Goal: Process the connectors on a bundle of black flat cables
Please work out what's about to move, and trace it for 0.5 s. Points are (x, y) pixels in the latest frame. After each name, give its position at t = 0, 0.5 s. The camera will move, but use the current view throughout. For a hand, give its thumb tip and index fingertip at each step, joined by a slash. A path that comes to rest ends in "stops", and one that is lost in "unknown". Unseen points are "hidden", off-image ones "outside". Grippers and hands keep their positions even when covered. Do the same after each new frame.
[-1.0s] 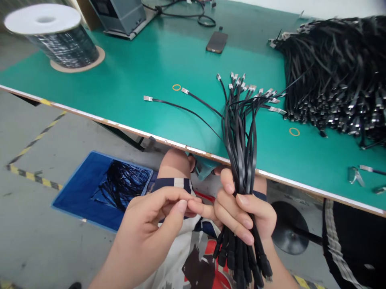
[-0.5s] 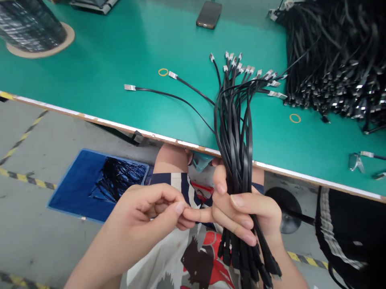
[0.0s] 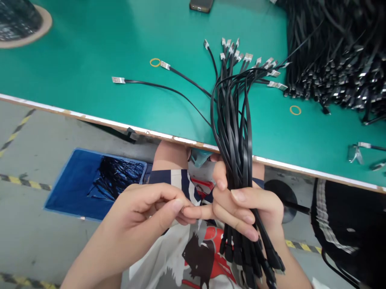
left hand: (183, 202)/(192, 217) (186, 204)/(183, 221)

